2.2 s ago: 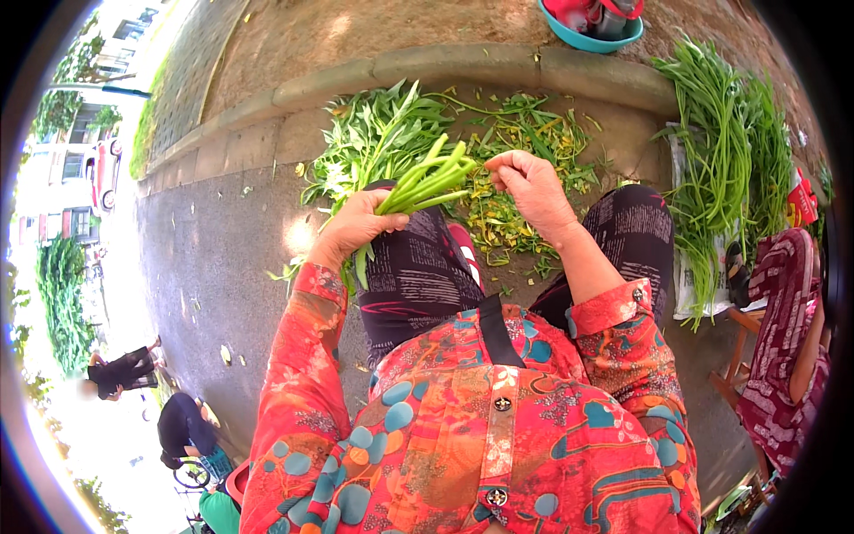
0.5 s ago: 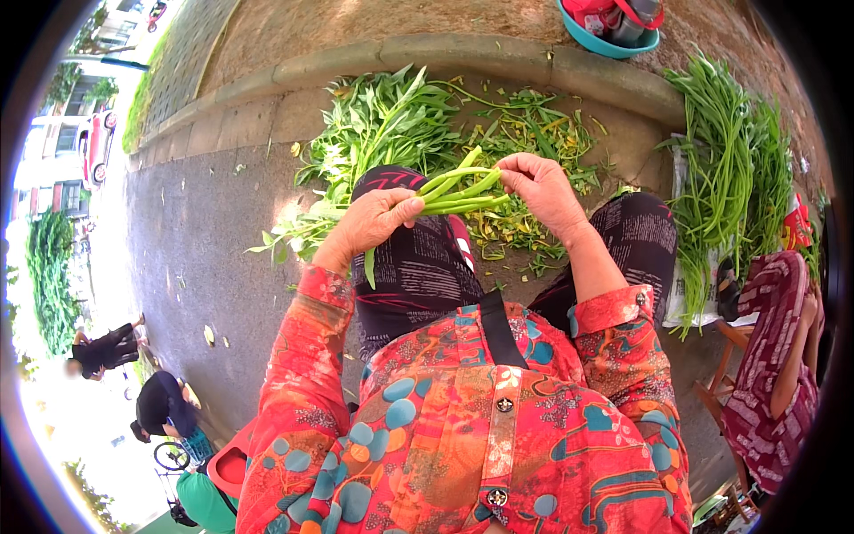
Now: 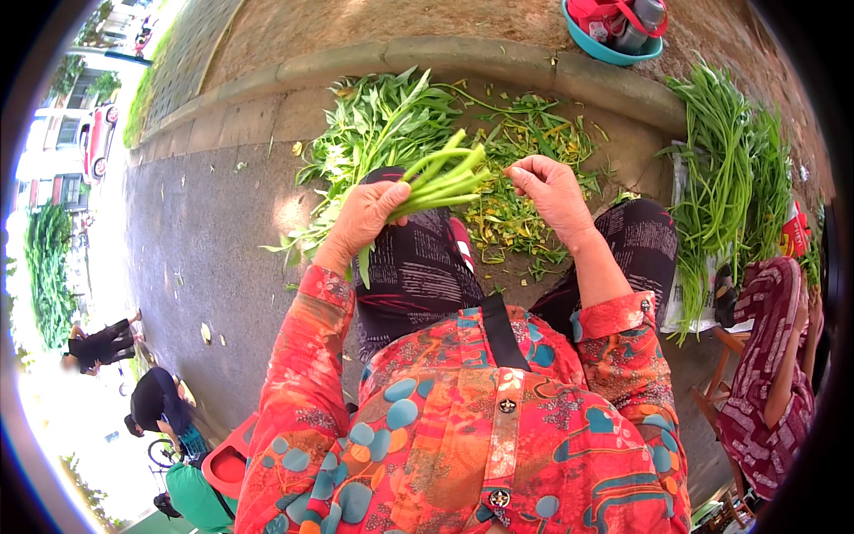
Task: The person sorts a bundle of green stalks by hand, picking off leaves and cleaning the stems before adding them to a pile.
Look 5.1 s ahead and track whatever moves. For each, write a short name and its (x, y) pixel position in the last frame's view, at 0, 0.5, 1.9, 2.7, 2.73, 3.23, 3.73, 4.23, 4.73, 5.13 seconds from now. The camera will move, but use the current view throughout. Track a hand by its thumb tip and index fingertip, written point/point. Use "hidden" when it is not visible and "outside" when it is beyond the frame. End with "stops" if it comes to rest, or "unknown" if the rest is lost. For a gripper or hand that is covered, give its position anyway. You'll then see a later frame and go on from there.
bundle of leafy green stalks: (414, 195) (404, 182) (413, 184) (415, 182) (414, 182) (416, 181) (409, 180) (402, 179) (401, 186) (405, 190)
left hand: (406, 185)/(415, 202) (395, 167)/(407, 191) (421, 203)/(420, 199) (424, 199)/(419, 200) (424, 199)/(419, 201) (425, 200)/(423, 199) (420, 198)/(416, 198) (416, 198)/(414, 195) (415, 210)/(420, 192) (419, 215)/(425, 195)
right hand: (511, 173)/(508, 176) (510, 181)/(507, 163) (486, 194)/(484, 186) (485, 201)/(487, 197) (485, 201)/(488, 197) (484, 200)/(487, 203) (518, 161)/(508, 162) (575, 149)/(573, 145) (521, 176)/(514, 164) (488, 194)/(484, 188)

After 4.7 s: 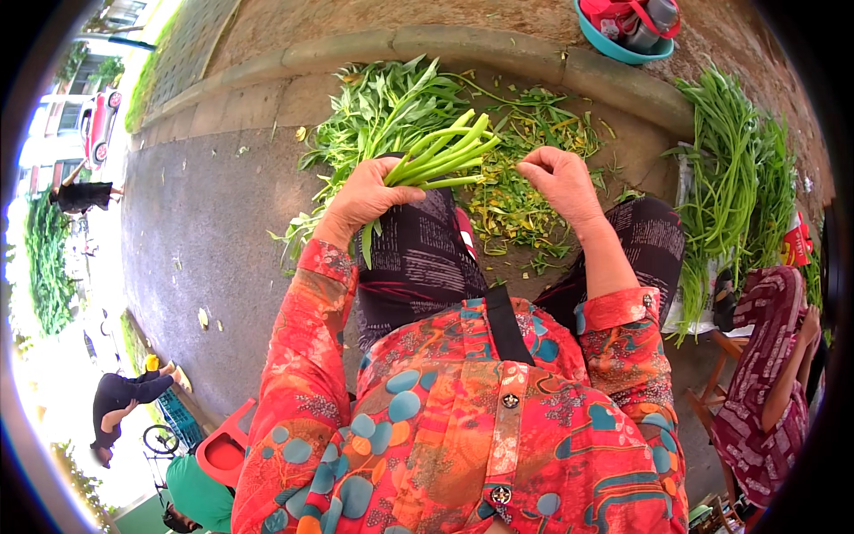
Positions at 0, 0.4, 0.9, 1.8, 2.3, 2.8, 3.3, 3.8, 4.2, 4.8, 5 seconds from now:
bundle of leafy green stalks: (407, 172) (411, 176) (415, 179) (417, 188) (417, 186) (370, 172) (408, 178) (385, 175) (383, 182) (394, 58) (460, 116)
left hand: (421, 197)/(426, 179) (425, 202)/(431, 182) (426, 205)/(433, 183) (426, 211)/(428, 193) (430, 210)/(428, 197) (381, 198)/(385, 185) (412, 196)/(413, 184) (414, 173)/(421, 154) (438, 179)/(449, 165) (409, 38)/(397, 28) (443, 84)/(441, 78)
right hand: (529, 167)/(522, 155) (496, 184)/(491, 177) (491, 191)/(488, 187) (486, 190)/(483, 194) (496, 174)/(495, 185) (597, 140)/(586, 139) (609, 139)/(608, 124) (596, 134)/(591, 134) (590, 136)/(588, 147) (581, 135)/(585, 114) (572, 135)/(591, 107)

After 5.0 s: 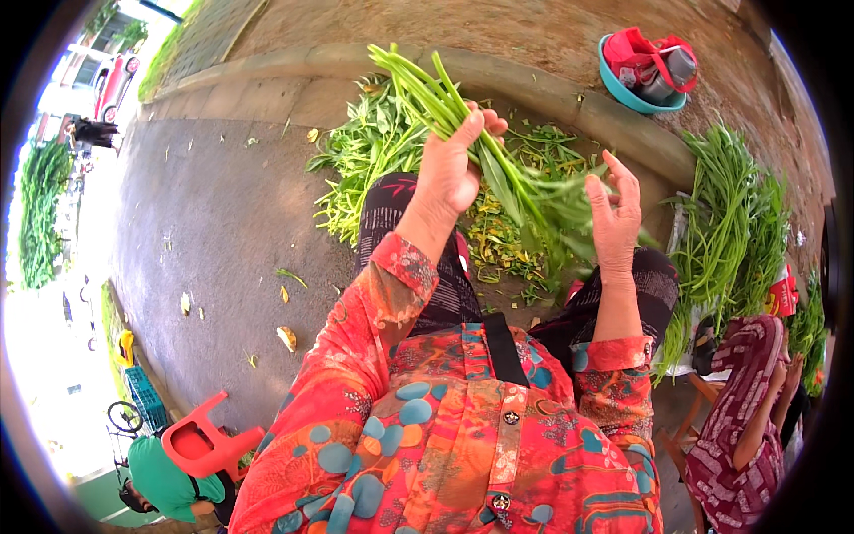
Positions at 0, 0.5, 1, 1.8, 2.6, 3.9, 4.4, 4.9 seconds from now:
bundle of leafy green stalks: (486, 147) (500, 173) (495, 183) (496, 200) (525, 212) (538, 229) (531, 233) (521, 225)
left hand: (476, 113)/(474, 107) (488, 140)/(492, 122) (488, 155)/(497, 129) (511, 171)/(499, 150) (557, 231)/(552, 207) (549, 248)/(548, 221) (548, 246)/(536, 215) (542, 236)/(537, 227)
right hand: (586, 180)/(606, 155) (524, 230)/(519, 212) (521, 232)/(514, 223) (568, 208)/(569, 195) (532, 215)/(538, 209) (572, 187)/(573, 180) (579, 192)/(581, 187) (588, 195)/(582, 185)

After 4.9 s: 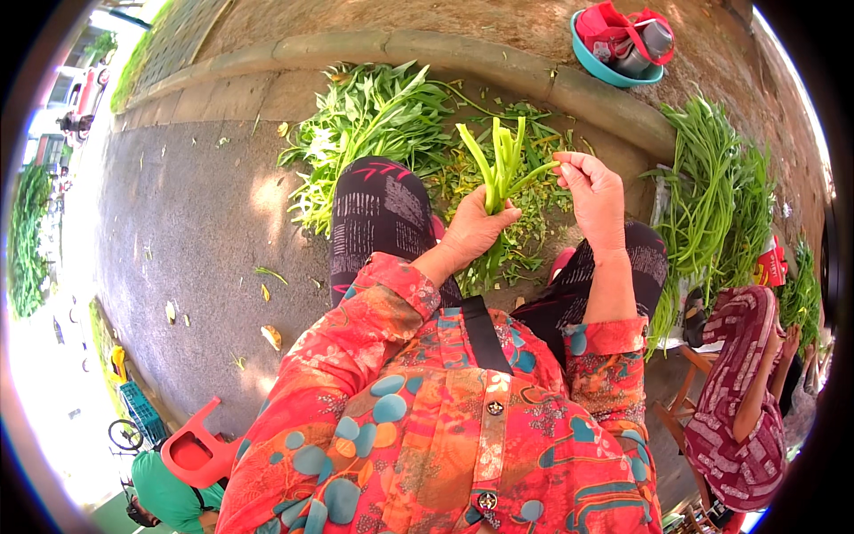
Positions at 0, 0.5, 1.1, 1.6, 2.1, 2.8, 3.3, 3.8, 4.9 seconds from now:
left hand: (518, 212)/(512, 204) (516, 219)/(510, 210) (513, 227)/(507, 209) (512, 224)/(512, 222) (512, 220)/(513, 216) (500, 223)/(504, 211) (503, 221)/(501, 205) (517, 226)/(503, 210) (514, 219)/(509, 207)
right hand: (563, 167)/(556, 157) (564, 175)/(560, 165) (568, 179)/(570, 175) (566, 173)/(566, 171) (564, 169)/(561, 170) (632, 154)/(624, 137) (590, 164)/(583, 144) (515, 170)/(518, 152) (559, 173)/(551, 162)

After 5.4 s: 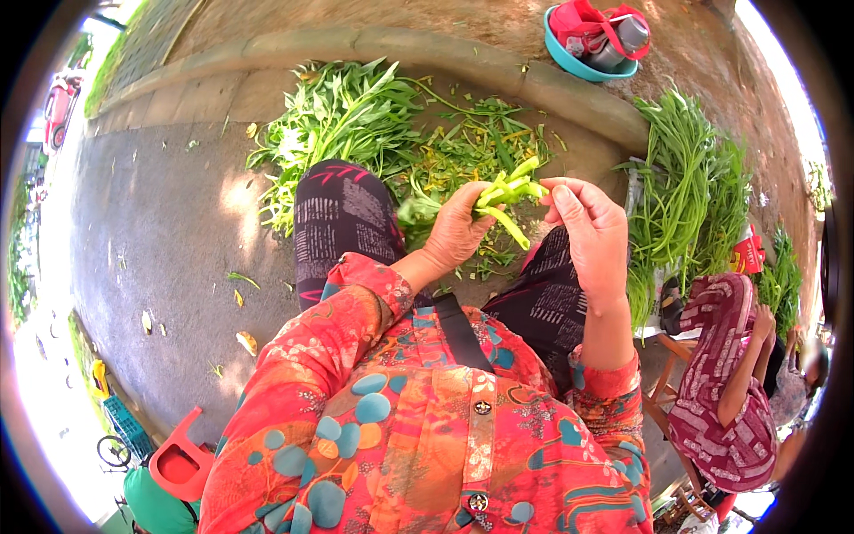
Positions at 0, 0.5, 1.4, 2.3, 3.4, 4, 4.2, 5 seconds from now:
bundle of leafy green stalks: (488, 200) (451, 145) (388, 207) (371, 228) stops
left hand: (495, 216)/(495, 190) (450, 164)/(467, 132) (410, 224)/(396, 233) (381, 234)/(371, 259) (387, 236)/(374, 259) stops
right hand: (557, 191)/(545, 185) (559, 181)/(552, 173) (482, 206)/(479, 214) (528, 217)/(526, 216) (464, 215)/(459, 209) (462, 231)/(464, 231) (459, 234)/(460, 238) (511, 197)/(503, 202)

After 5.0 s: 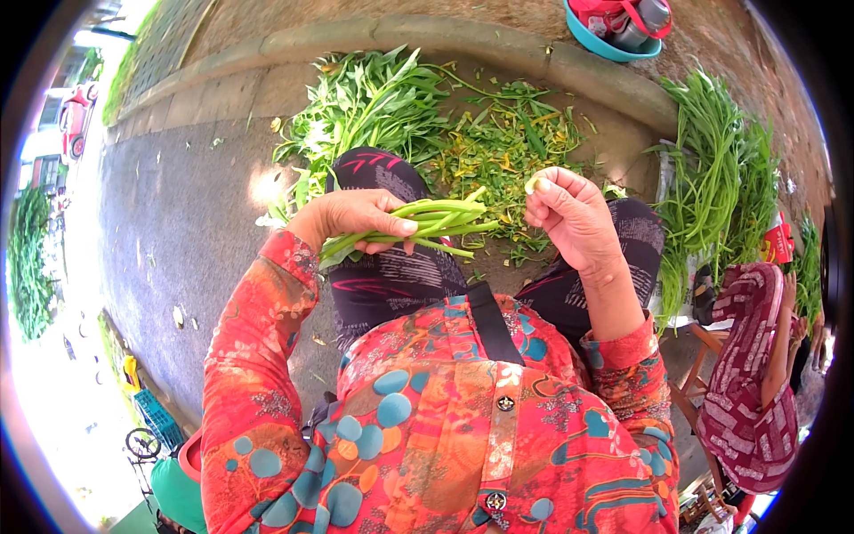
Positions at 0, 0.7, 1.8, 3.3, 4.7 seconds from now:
right hand: (543, 181)/(535, 186) (532, 193)/(521, 170) (495, 222)/(494, 212) (563, 189)/(547, 163) (491, 246)/(496, 253)

